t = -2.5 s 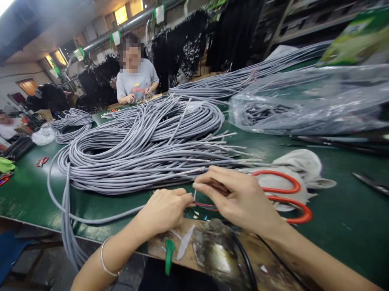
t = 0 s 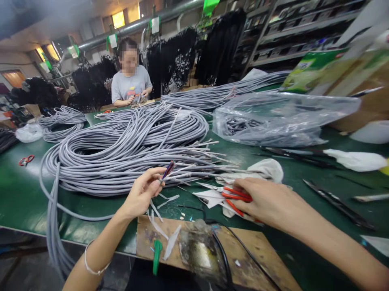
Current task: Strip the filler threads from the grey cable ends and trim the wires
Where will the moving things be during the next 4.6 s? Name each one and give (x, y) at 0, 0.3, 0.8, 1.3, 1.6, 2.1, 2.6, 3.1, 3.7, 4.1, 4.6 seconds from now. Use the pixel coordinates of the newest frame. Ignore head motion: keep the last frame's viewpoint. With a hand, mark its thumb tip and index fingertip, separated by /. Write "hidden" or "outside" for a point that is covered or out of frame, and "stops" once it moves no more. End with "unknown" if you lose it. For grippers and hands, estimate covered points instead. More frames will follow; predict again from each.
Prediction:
grey cable with exposed coloured wires: (160, 180) (154, 181) (156, 191) (162, 184) (165, 184) (164, 182) (159, 183) (163, 181) (162, 189) (145, 177) (154, 182)
red-handled scissors: (231, 196) (247, 191) (190, 202) (204, 185) (201, 176) (195, 185) (196, 180) (199, 188) (186, 178) (194, 189) (177, 194)
left hand: (165, 181)/(170, 172) (160, 180)/(169, 173) (162, 189)/(169, 210) (166, 186)/(172, 177) (171, 188)/(174, 175) (171, 182)/(176, 187) (168, 177)/(167, 186) (169, 183)/(167, 183) (160, 192)/(163, 201) (148, 182)/(151, 196) (155, 189)/(164, 199)
right hand: (237, 198)/(241, 199) (223, 195)/(231, 188) (166, 199)/(188, 204) (177, 186)/(194, 193) (171, 174)/(188, 181) (169, 180)/(186, 187) (171, 177)/(186, 186) (176, 183)/(185, 191) (167, 182)/(180, 187) (177, 181)/(189, 189) (165, 190)/(178, 196)

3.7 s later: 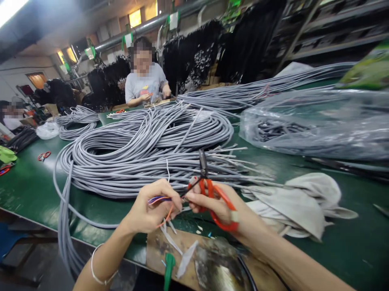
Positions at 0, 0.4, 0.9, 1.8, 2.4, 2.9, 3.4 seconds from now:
grey cable with exposed coloured wires: (180, 200) (159, 184) (169, 190) (177, 191) outside outside outside
red-handled scissors: (208, 190) (218, 204) (195, 206) (205, 209) (254, 199) (279, 220) (279, 220)
left hand: (177, 202)/(179, 212) (161, 188)/(165, 204) (169, 197)/(180, 209) (181, 194)/(178, 196) outside (115, 228)/(120, 224) (106, 186)/(110, 184)
right hand: (185, 191)/(199, 198) (196, 191)/(211, 202) (181, 200)/(195, 207) (188, 198)/(200, 208) (245, 201)/(247, 201) unknown

